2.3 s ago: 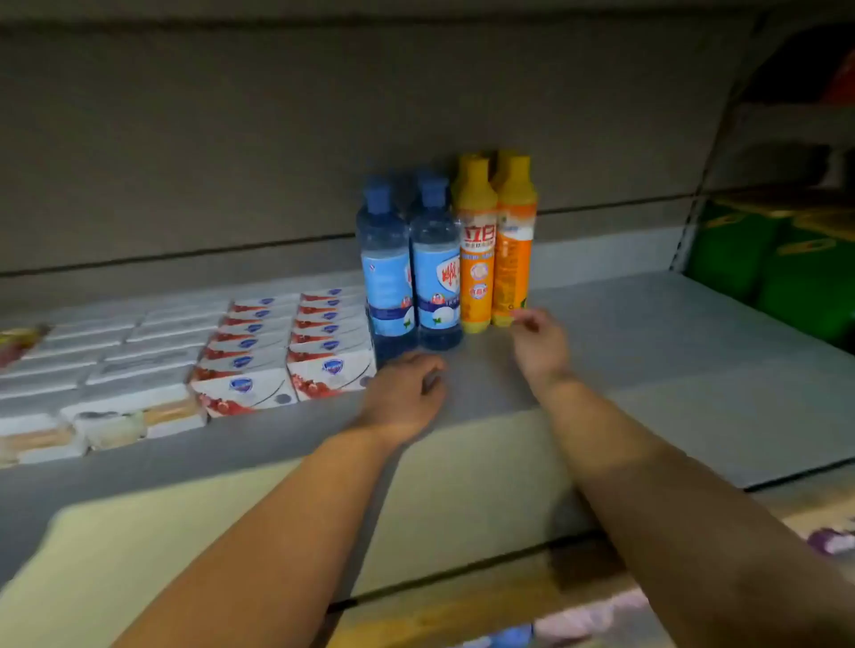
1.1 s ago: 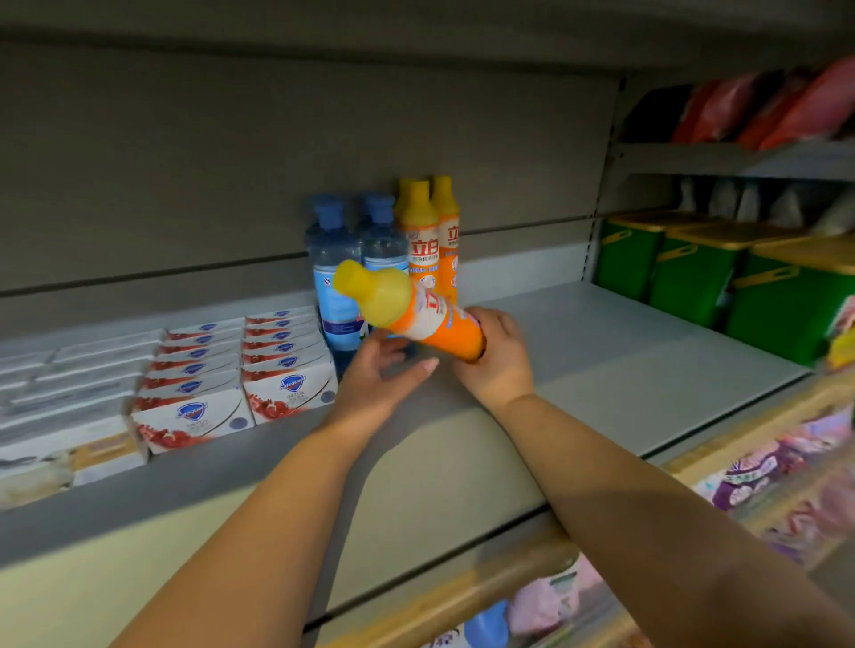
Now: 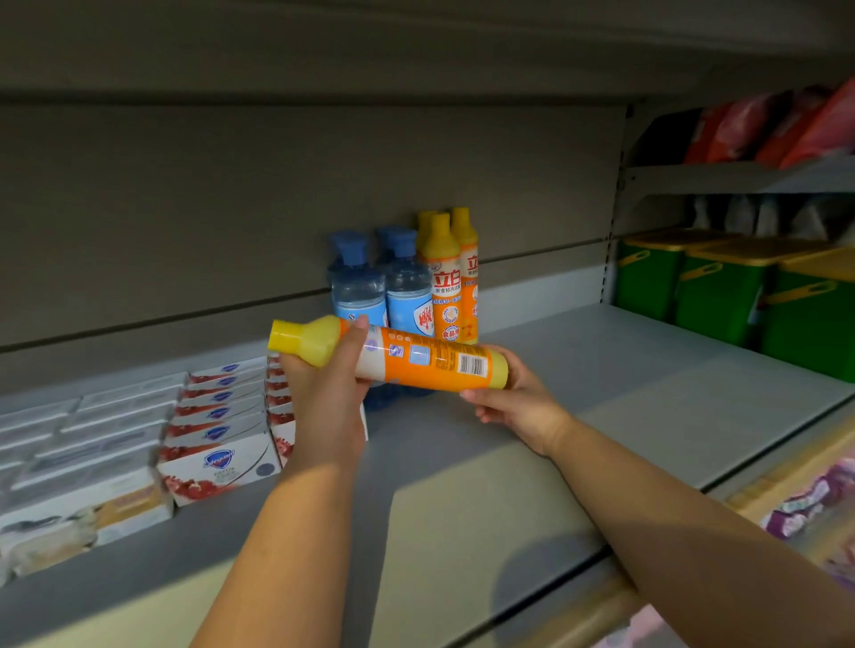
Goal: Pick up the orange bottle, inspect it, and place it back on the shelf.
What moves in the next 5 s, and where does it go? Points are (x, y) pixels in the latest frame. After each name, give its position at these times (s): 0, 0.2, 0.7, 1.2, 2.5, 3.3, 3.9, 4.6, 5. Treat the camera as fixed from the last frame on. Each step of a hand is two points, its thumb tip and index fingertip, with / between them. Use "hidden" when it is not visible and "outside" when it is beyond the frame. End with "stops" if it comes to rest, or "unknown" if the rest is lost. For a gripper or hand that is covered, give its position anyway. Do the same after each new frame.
orange dish soap bottle with yellow cap: (394, 357) (411, 345) (414, 364) (407, 354) (410, 341) (434, 332) (404, 328) (401, 349) (428, 352)
left hand: (358, 319)/(328, 318) (378, 338)/(358, 311) (388, 343)/(353, 335) (376, 346)/(339, 331) (355, 326)/(326, 320) (457, 346)/(391, 258) (449, 285)/(383, 257) (365, 293)/(347, 289) (344, 303)/(375, 321)
right hand: (455, 394)/(467, 353) (485, 349)/(480, 380) (481, 380)/(488, 345) (474, 377)/(481, 345) (460, 357)/(475, 329) (438, 355)/(414, 405) (409, 356)/(385, 375) (450, 383)/(384, 386) (426, 390)/(404, 360)

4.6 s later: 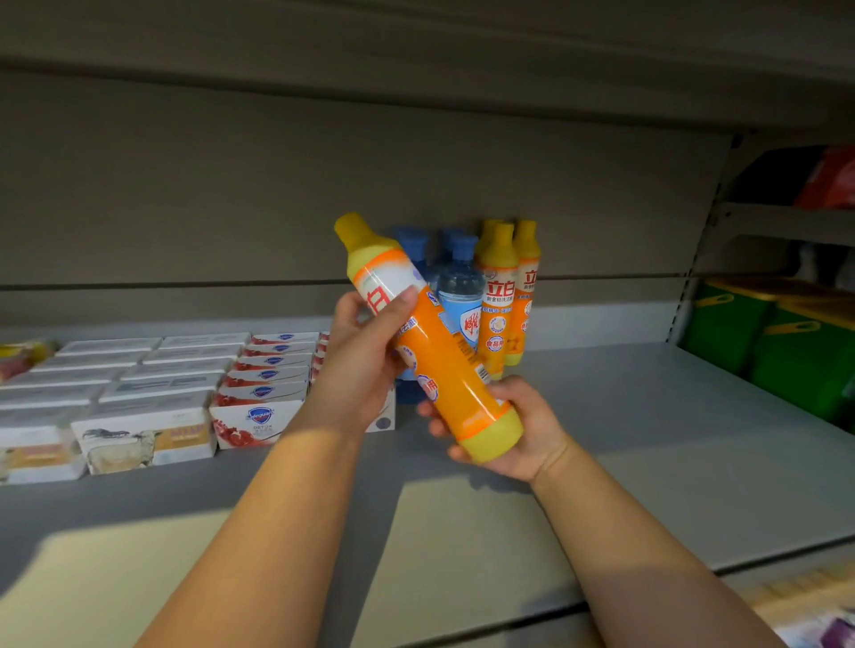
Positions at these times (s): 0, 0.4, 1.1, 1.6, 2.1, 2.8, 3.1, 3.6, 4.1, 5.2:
orange dish soap bottle with yellow cap: (430, 345) (458, 354) (560, 323) (592, 297) stops
orange dish soap bottle with yellow cap: (524, 293) (524, 293) (524, 293) (524, 293) (524, 293) (526, 291) (554, 312) (484, 367) (445, 379) (452, 370)
left hand: (412, 288)/(398, 282) (393, 295)/(419, 316) (488, 440)/(484, 412) (495, 432)/(497, 404) (501, 432)/(496, 404) (493, 432)/(496, 403) (487, 425)/(479, 412) (491, 414)/(448, 373) (433, 366)/(416, 338) (401, 330)/(384, 320)
right hand: (477, 389)/(415, 380) (454, 392)/(439, 359) (522, 362)/(561, 326) (569, 331)/(597, 317) (568, 329)/(609, 316) (498, 337)/(516, 325) (516, 363)/(546, 349) (493, 419)/(518, 381) (484, 418)/(529, 363) (504, 397)/(559, 344)

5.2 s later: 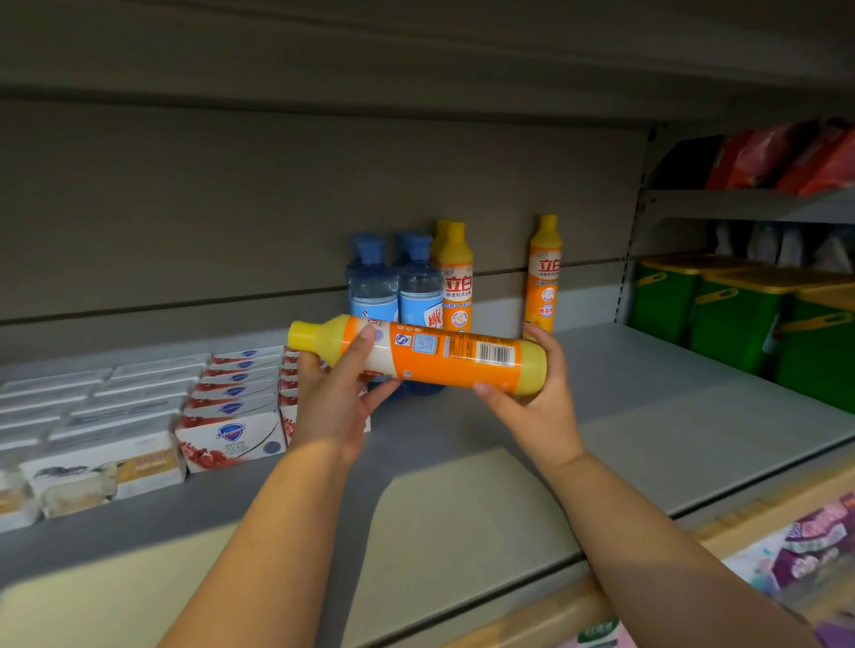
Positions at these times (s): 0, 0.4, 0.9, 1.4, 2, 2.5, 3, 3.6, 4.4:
orange dish soap bottle with yellow cap: (421, 357) (413, 355) (409, 359) (416, 342) (373, 331) (431, 367) (375, 345) (332, 371) (371, 380)
left hand: (367, 328)/(349, 321) (388, 335)/(355, 305) (375, 338)/(356, 308) (360, 341)/(376, 339) (325, 330)/(314, 293) (454, 394)/(418, 315) (398, 332)/(349, 291) (277, 312)/(327, 327) (408, 372)/(379, 312)
right hand: (472, 381)/(516, 326) (503, 358)/(494, 358) (470, 381)/(473, 379) (432, 356)/(492, 279) (453, 319)/(454, 330) (428, 382)/(398, 431) (425, 360)/(403, 386) (380, 418)/(412, 359) (351, 478)/(361, 411)

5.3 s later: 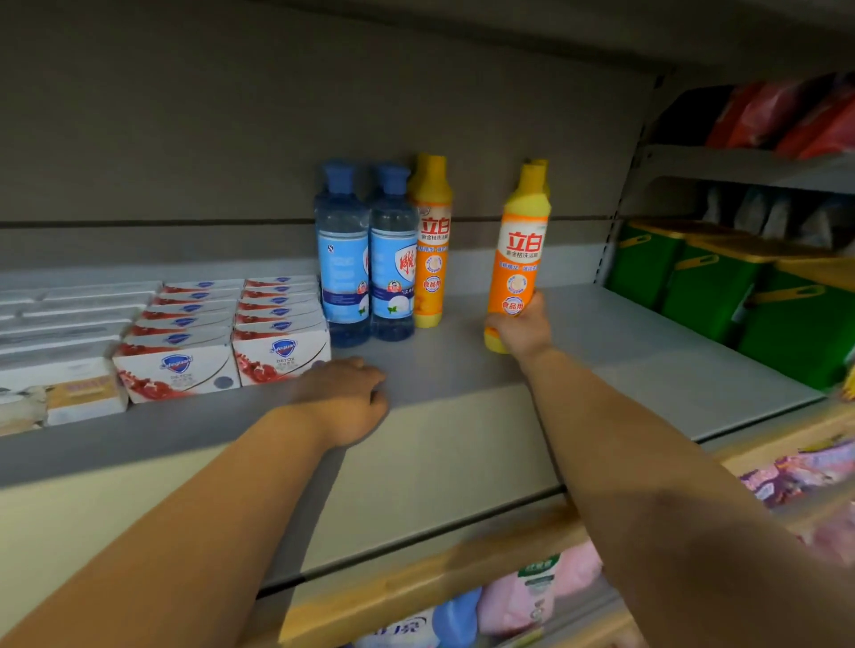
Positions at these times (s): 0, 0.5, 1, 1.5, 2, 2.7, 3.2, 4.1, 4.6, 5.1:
orange dish soap bottle with yellow cap: (517, 259) (547, 241) stops
orange dish soap bottle with yellow cap: (432, 243) (432, 243) (432, 243) (433, 240) (449, 261) (354, 275) (348, 284) (374, 265) (344, 256) (441, 319)
left hand: (383, 384)/(378, 384) (402, 374)/(397, 364) (403, 373)/(401, 357) (403, 375)/(403, 357) (401, 373)/(398, 360) (332, 251)/(319, 232) (304, 264)/(293, 245) (313, 239)/(302, 227) (303, 218)/(254, 172) (474, 364)/(463, 284)
right hand: (483, 316)/(512, 292) (524, 290)/(547, 280) (522, 285)/(551, 273) (409, 300)/(429, 269) (420, 328)/(439, 303) (405, 335)/(449, 273) (437, 283)/(446, 280) (465, 268)/(467, 271) (432, 278)/(426, 310) (432, 336)/(419, 313)

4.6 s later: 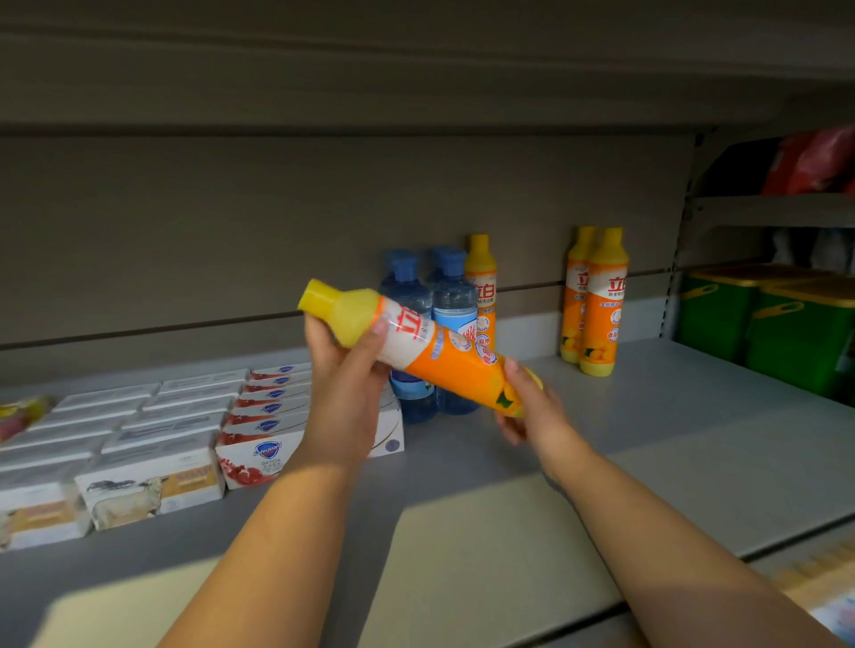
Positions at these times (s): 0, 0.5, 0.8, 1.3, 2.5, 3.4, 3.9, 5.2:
orange dish soap bottle with yellow cap: (423, 349) (519, 403) (443, 362) (377, 367) (346, 370) (452, 366) (541, 330) (550, 296)
left hand: (384, 315)/(339, 278) (557, 446)/(538, 367) (469, 344)/(432, 315) (334, 358)/(386, 337) (358, 313)/(298, 312) (423, 355)/(400, 327) (462, 473)/(465, 446) (463, 473)/(475, 446)
right hand: (499, 355)/(494, 386) (502, 410)/(487, 387) (518, 357)/(503, 366) (358, 408)/(389, 316) (388, 464)/(392, 402) (429, 436)/(438, 391) (507, 381)/(547, 354) (537, 341)/(564, 329)

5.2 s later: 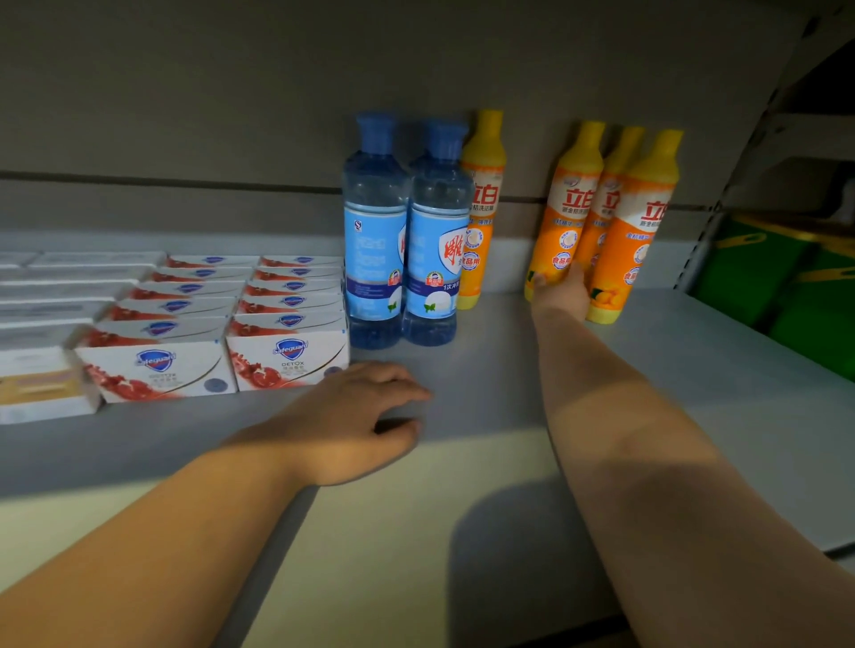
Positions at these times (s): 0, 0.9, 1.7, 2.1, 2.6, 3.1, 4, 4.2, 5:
orange dish soap bottle with yellow cap: (481, 211) (501, 226) (509, 265) (352, 285) (428, 311) (401, 306) (411, 300) (394, 257) (438, 284)
left hand: (416, 421)/(439, 387) (418, 416)/(438, 383) (425, 407)/(427, 358) (328, 247)/(337, 218) (355, 271)/(366, 223) (362, 263)/(323, 188) (339, 249)/(358, 252) (335, 248)/(392, 250) (487, 365)/(450, 197)
right hand: (536, 273)/(572, 263) (459, 310)/(490, 281) (459, 377)/(497, 329) (445, 380)/(490, 308) (571, 304)/(550, 322) (535, 317)/(525, 325) (480, 328)/(571, 251) (351, 322)/(488, 179) (481, 315)/(435, 308)

